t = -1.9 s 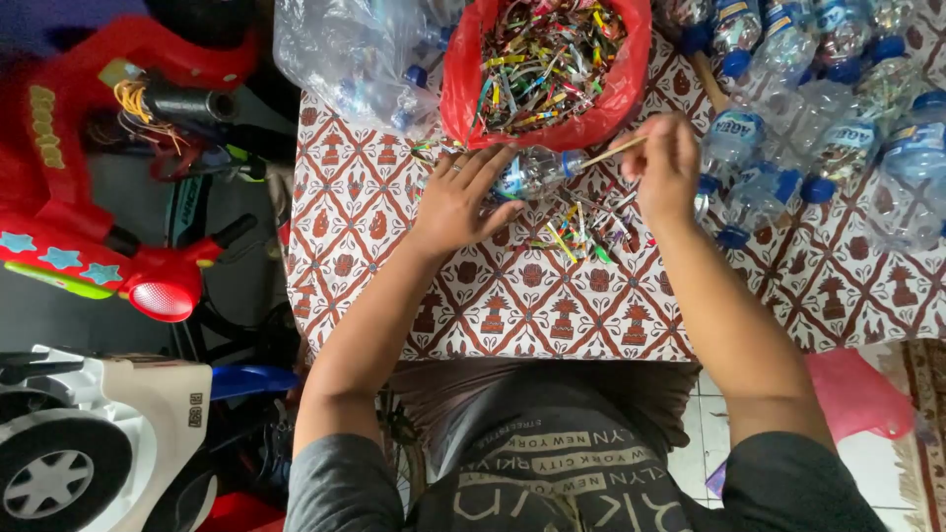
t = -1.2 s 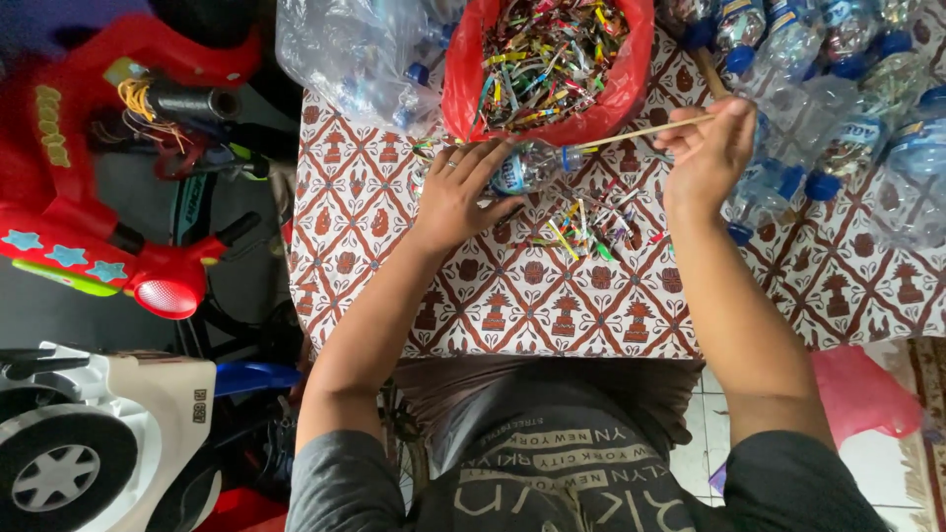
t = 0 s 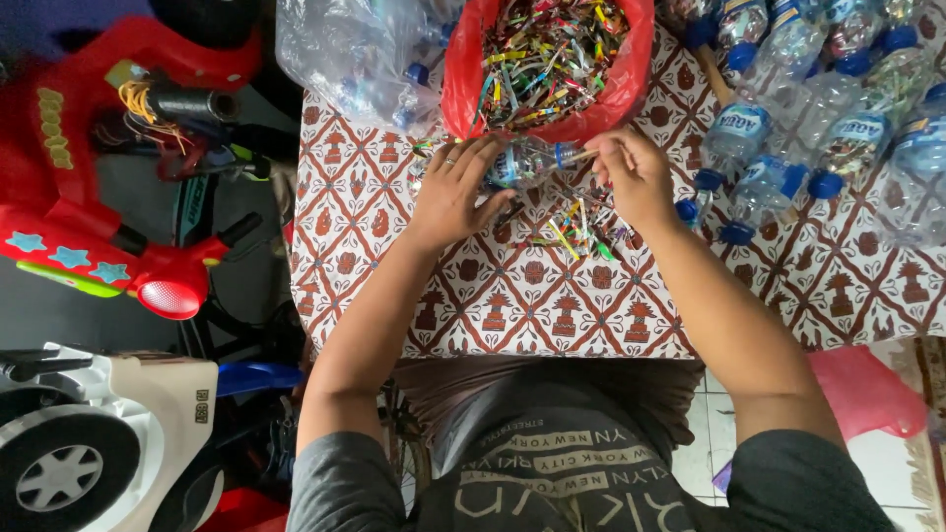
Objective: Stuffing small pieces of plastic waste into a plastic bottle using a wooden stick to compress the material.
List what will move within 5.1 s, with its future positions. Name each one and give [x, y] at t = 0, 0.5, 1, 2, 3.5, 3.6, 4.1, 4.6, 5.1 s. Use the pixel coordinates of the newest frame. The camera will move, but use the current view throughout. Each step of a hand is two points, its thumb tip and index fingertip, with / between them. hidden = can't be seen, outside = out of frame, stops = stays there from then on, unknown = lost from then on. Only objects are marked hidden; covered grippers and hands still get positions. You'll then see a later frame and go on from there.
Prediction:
thin wooden stick: [581, 154] [604, 145] [639, 129] [640, 127] [631, 135] [625, 134] [614, 140] [603, 140] [566, 168]
left hand: [521, 192]/[505, 141] [524, 189]/[512, 137] [520, 189]/[506, 138] [518, 198]/[505, 141] [510, 194]/[493, 134] [510, 195]/[488, 140] [508, 192]/[490, 128] [503, 191]/[491, 125] [503, 196]/[502, 139]
right hand: [604, 141]/[587, 148] [659, 121]/[630, 134] [725, 101]/[697, 110] [732, 100]/[698, 108] [726, 110]/[692, 117] [721, 107]/[687, 118] [701, 118]/[670, 126] [697, 113]/[665, 121] [594, 153]/[583, 158]

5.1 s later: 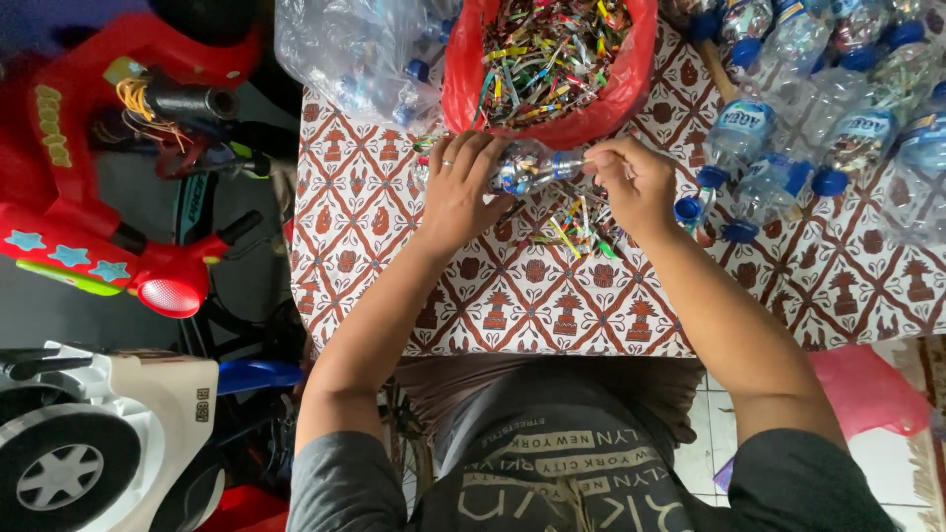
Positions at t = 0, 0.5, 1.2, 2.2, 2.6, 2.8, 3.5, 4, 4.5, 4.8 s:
thin wooden stick: [569, 166] [580, 159] [575, 158] [612, 146] [573, 157] [566, 155] [548, 170] [583, 151] [612, 151] [562, 167]
left hand: [505, 194]/[505, 136] [525, 192]/[500, 125] [516, 195]/[503, 136] [519, 189]/[499, 126] [514, 192]/[495, 131] [510, 191]/[491, 129] [516, 197]/[505, 141] [519, 187]/[507, 129] [517, 188]/[503, 131] [520, 195]/[511, 134]
right hand: [598, 150]/[587, 156] [591, 175]/[585, 157] [598, 152]/[591, 151] [674, 124]/[656, 128] [609, 152]/[598, 152] [602, 151]/[589, 148] [566, 166]/[559, 166] [607, 149]/[582, 141] [680, 126]/[687, 121] [570, 169]/[573, 167]

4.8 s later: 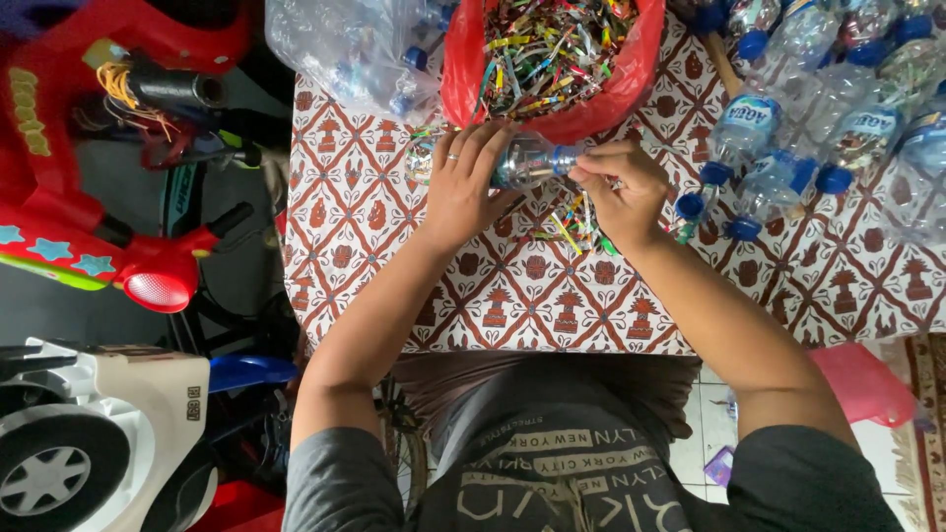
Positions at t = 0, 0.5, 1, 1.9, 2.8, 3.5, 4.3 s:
thin wooden stick: [565, 163] [618, 135] [588, 151] [633, 132] [585, 148] [565, 157] [583, 153]
right hand: [573, 165]/[577, 163] [696, 129]/[696, 117] [622, 144]/[622, 142] [715, 121]/[707, 110] [611, 142]/[598, 138] [586, 147]/[582, 149] [616, 143]/[612, 144]

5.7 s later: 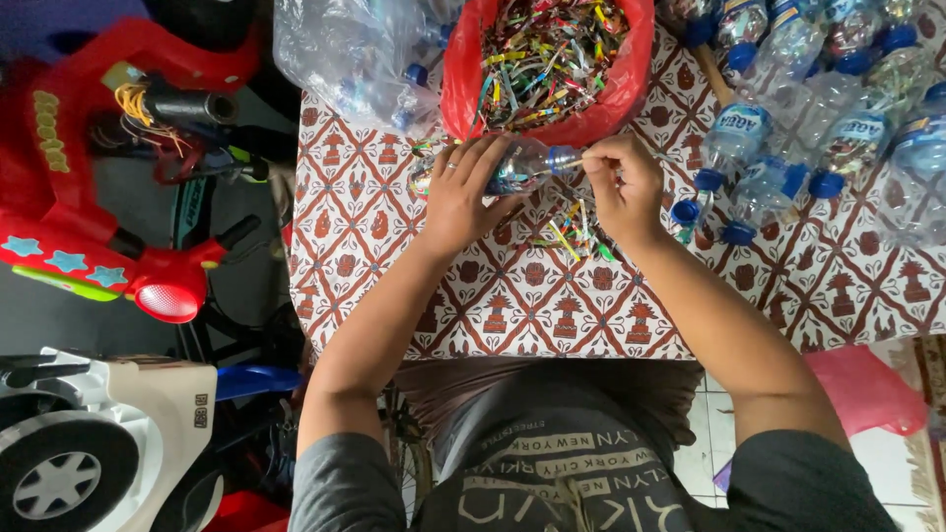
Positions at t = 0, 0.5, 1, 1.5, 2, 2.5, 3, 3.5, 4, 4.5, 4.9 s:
clear plastic bottle partly filled with scraps: [508, 166] [504, 162] [502, 163] [510, 166] [503, 167] [501, 166] [483, 168] [483, 168] [483, 168] [510, 154] [508, 149]
thin wooden stick: [573, 161] [559, 157] [638, 138] [578, 155] [567, 154] [566, 155] [567, 158] [566, 157] [570, 155] [586, 138] [636, 121]
left hand: [528, 194]/[509, 135] [526, 188]/[504, 133] [526, 191]/[505, 136] [533, 196]/[514, 138] [533, 190]/[510, 135] [531, 197]/[512, 135] [551, 244]/[535, 227] outside/[566, 497] [593, 475]/[585, 410] [509, 191]/[486, 130] [505, 184]/[482, 129]
right hand: [590, 155]/[586, 154] [568, 157]/[566, 157] [726, 118]/[713, 111] [597, 146]/[594, 147] [578, 154]/[575, 154] [571, 153]/[570, 154] [570, 161]/[568, 158] [575, 158]/[571, 159] [575, 156]/[573, 157] [595, 139]/[588, 141] [728, 99]/[712, 99]

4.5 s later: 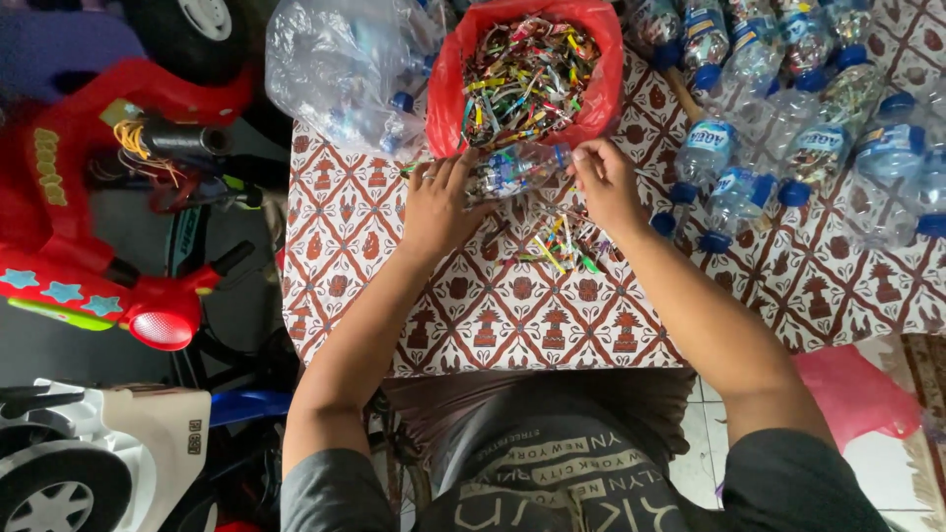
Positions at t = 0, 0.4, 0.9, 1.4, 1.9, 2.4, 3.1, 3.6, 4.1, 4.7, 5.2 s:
thin wooden stick: [569, 157] [615, 139] [569, 156] [619, 131] [559, 160] [603, 139] [562, 157] [590, 144] [579, 148] [575, 152] [564, 156]
right hand: [577, 157]/[571, 159] [699, 116]/[685, 117] [578, 150]/[579, 153] [703, 114]/[695, 111] [568, 161]/[567, 158] [671, 121]/[659, 119] [572, 164]/[572, 156] [648, 124]/[638, 126] [597, 144]/[589, 143] [590, 143]/[588, 144] [572, 155]/[569, 151]

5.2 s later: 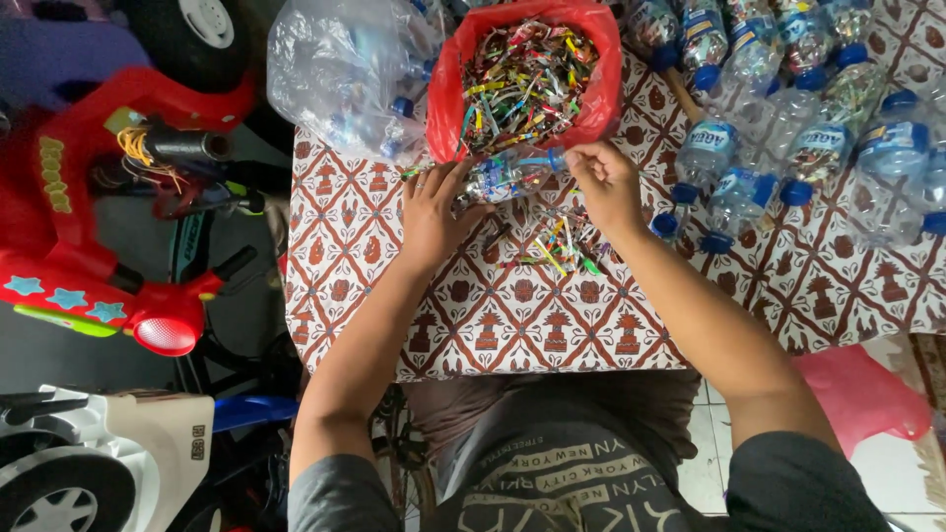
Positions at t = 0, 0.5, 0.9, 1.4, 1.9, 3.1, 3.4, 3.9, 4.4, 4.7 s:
thin wooden stick: [563, 160] [614, 141] [583, 154] [566, 160] [628, 140] [578, 157] [571, 156] [585, 152] [572, 157] [621, 139]
right hand: [572, 159]/[569, 155] [680, 115]/[667, 113] [599, 145]/[595, 147] [579, 160]/[573, 162] [709, 118]/[699, 116] [597, 149]/[594, 149] [589, 157]/[583, 151] [634, 133]/[625, 135] [590, 155]/[579, 155] [707, 109]/[686, 113]

